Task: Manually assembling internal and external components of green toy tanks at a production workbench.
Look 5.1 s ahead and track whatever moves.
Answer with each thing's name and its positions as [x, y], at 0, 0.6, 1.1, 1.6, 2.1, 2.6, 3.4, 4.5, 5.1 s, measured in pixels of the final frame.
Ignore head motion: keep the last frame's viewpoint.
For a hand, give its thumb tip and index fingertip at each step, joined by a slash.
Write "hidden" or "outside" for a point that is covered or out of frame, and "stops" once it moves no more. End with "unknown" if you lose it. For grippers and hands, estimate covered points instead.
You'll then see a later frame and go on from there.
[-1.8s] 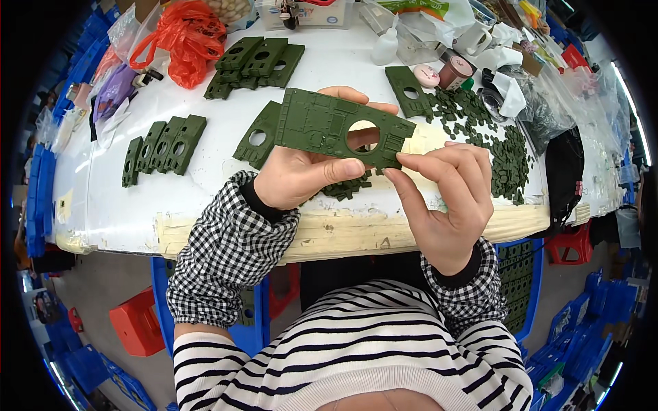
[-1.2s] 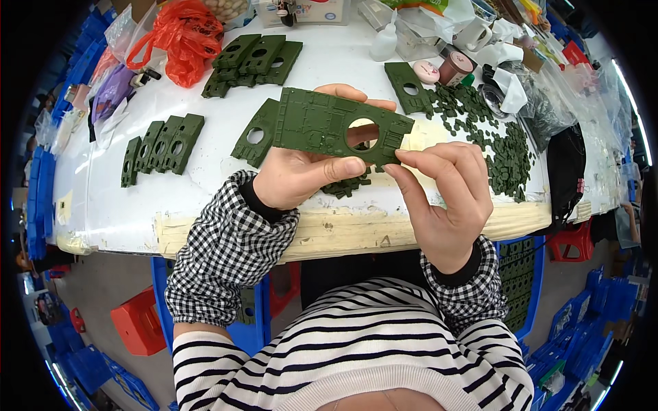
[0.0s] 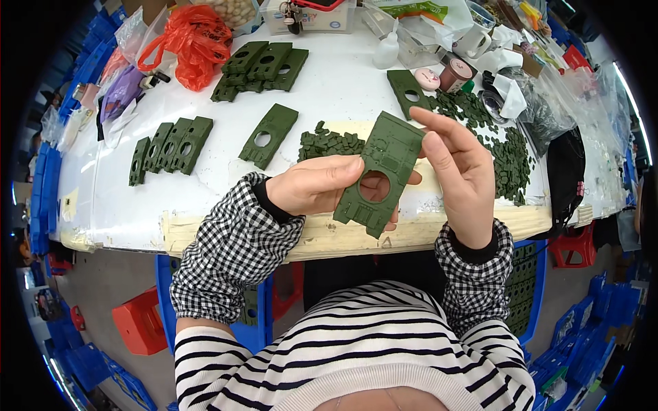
green toy tank hull: [380, 173] [391, 178] [394, 180] [391, 184] [389, 185] [383, 173] [348, 185] [193, 186] [207, 151]
left hand: [365, 151]/[408, 173] [370, 170]/[402, 188] [362, 217]/[384, 177] [357, 220]/[376, 179] [354, 222]/[371, 184] [386, 254]/[345, 170] [351, 226]/[306, 189] [219, 213]/[151, 207] [217, 172]/[173, 143]
right hand: [426, 138]/[415, 115] [427, 133]/[406, 120] [424, 125]/[396, 115] [420, 130]/[395, 121] [417, 134]/[393, 125] [415, 134]/[396, 122] [401, 139]/[385, 122] unknown

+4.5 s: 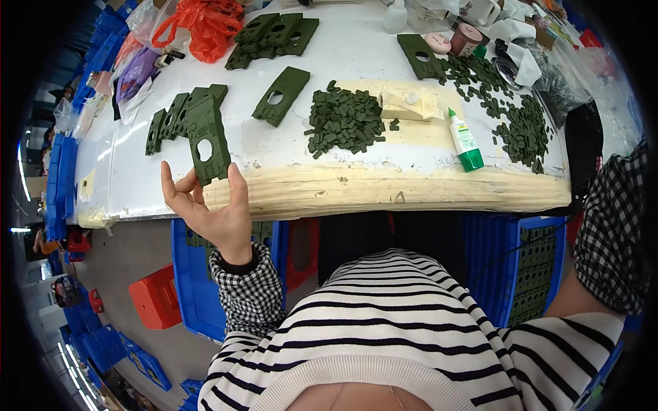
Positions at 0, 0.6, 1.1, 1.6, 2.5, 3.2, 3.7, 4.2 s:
green toy tank hull: [207, 141] [223, 113] [253, 100] stops
green toy tank hull: [216, 95] [216, 95] [216, 95] [202, 111] [404, 57] [400, 69] [404, 70] [407, 74]
small green plastic hatch: hidden hidden hidden hidden hidden [490, 82] [485, 81] [467, 85]
left hand: [233, 170]/[165, 165] [232, 134]/[188, 107] [249, 131]/[223, 97] [201, 130]/[191, 123] [371, 92]/[372, 30] [377, 109]/[377, 48] [384, 114]/[380, 48] [384, 117]/[380, 48]

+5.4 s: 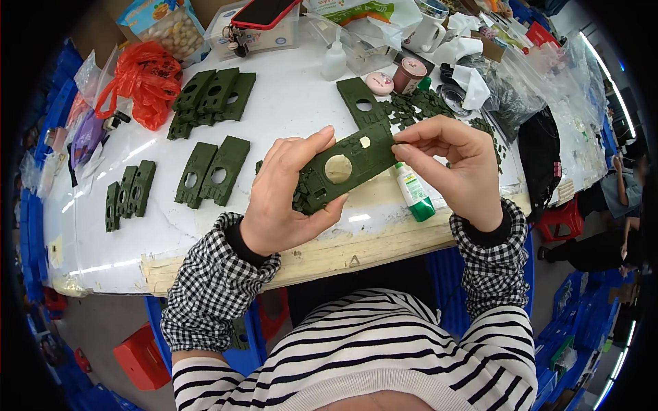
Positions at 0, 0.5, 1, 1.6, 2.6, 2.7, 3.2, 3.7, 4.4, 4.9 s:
green toy tank hull: [347, 164] [353, 159] [358, 155] [362, 155] [369, 154] [370, 155] [364, 144] [326, 110] [337, 104] [337, 106]
small green plastic hatch: [395, 145] [383, 134] [376, 131] [377, 131] hidden hidden hidden hidden hidden hidden
small green plastic piece: hidden hidden hidden hidden hidden hidden hidden hidden [367, 190] [378, 165]
left hand: [336, 194]/[330, 129] [339, 187]/[334, 120] [346, 185]/[340, 114] [350, 184]/[343, 112] [354, 186]/[342, 110] [354, 186]/[343, 109] [352, 178]/[330, 96] [323, 145]/[281, 69] [336, 144]/[301, 83] [333, 145]/[303, 85]
right hand: [402, 150]/[398, 140] [391, 143]/[391, 135] [383, 137]/[386, 135] [385, 134]/[389, 136] [398, 125]/[401, 121] [399, 123]/[403, 119] [408, 113]/[412, 102] [363, 215]/[363, 207] [375, 191]/[386, 185] [388, 160]/[386, 154]

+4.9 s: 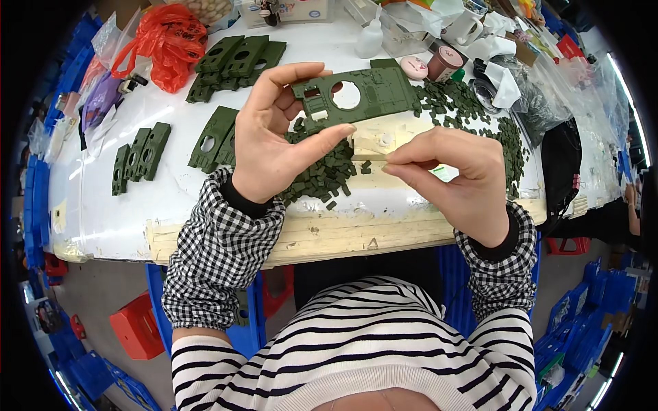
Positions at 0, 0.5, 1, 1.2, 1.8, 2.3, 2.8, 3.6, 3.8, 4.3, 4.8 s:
green toy tank hull: [356, 96] [385, 138] [381, 149] [381, 150] [381, 151] [388, 155] [393, 184] [392, 189] [397, 190] [395, 187] [388, 191]
small green plastic piece: [388, 163] [387, 142] [355, 150] [354, 150] [349, 152] hidden hidden hidden hidden hidden hidden
left hand: [346, 134]/[323, 68] [361, 170]/[355, 97] [364, 181]/[364, 109] [363, 181]/[365, 110] [362, 181]/[362, 110] [361, 186]/[361, 116] [368, 205]/[380, 140] [369, 214]/[381, 145] [368, 215]/[384, 147] [371, 208]/[375, 128] [367, 195]/[373, 124]
right hand: [399, 160]/[398, 155] [402, 149]/[407, 140] [364, 156]/[375, 147] [363, 156]/[374, 148] [362, 155]/[370, 144] [393, 135]/[399, 126] [386, 170]/[393, 142] [365, 179]/[385, 157] [384, 163]/[392, 146] [493, 171]/[495, 168] [468, 178]/[473, 179]

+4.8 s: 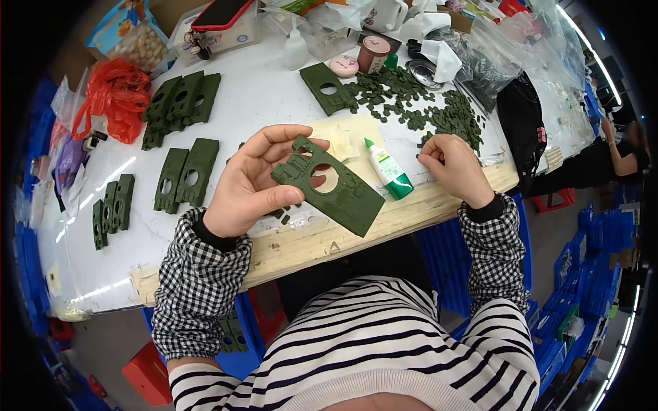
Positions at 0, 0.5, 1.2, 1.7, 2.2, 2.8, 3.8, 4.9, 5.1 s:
green toy tank hull: [330, 186] [284, 188] [270, 169] [277, 133] [276, 137] [282, 155] stops
small green plastic piece: [418, 156] [400, 140] [306, 243] [297, 206] [336, 144] [335, 163] [331, 169] hidden hidden
left hand: [305, 193]/[305, 127] [251, 128]/[306, 122] [240, 124]/[277, 120] [281, 191]/[285, 95] [285, 153]/[288, 104] [285, 175]/[298, 122] [290, 179]/[301, 125] [288, 180]/[299, 116] [288, 181]/[300, 116]
right hand: [425, 158]/[430, 157] [407, 142]/[401, 133] [318, 240]/[313, 232] [306, 204]/[303, 194] [346, 147]/[338, 140] [343, 167]/[348, 163] [340, 171]/[348, 162] [344, 190]/[329, 170] [344, 188]/[330, 169]

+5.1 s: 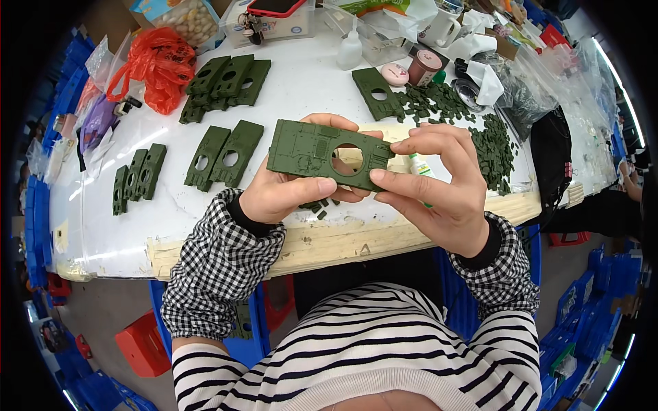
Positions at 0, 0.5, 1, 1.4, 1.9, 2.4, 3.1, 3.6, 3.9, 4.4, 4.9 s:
green toy tank hull: [207, 157] [207, 157] [207, 157] [207, 157] [207, 157] [207, 157] [207, 157] [203, 137] [198, 143] [181, 167] [204, 347]
green toy tank hull: [330, 154] [331, 155] [332, 184] [333, 195] [343, 181] [285, 197] [170, 157] [161, 177] [162, 235] [176, 305] [191, 348]
green toy tank hull: [236, 153] [236, 153] [236, 153] [236, 153] [236, 153] [236, 153] [236, 153] [236, 153] [215, 161] [191, 192] [218, 349]
left hand: [336, 181]/[352, 119] [333, 183]/[351, 118] [320, 199]/[372, 151] [310, 165]/[371, 180] [326, 152]/[368, 169] [297, 231]/[264, 168] [176, 173]/[167, 160] [218, 137]/[190, 142] [211, 160]/[184, 161] [180, 189]/[162, 188] [216, 357]/[205, 357]
right hand: [385, 196]/[378, 176] [381, 198]/[378, 177] [374, 256]/[374, 134] [362, 247]/[331, 139] [366, 229]/[345, 130] [309, 235]/[263, 169] [383, 231]/[391, 165] [388, 230]/[397, 174] [391, 228]/[400, 179] [390, 232]/[392, 188] [372, 237]/[367, 188]

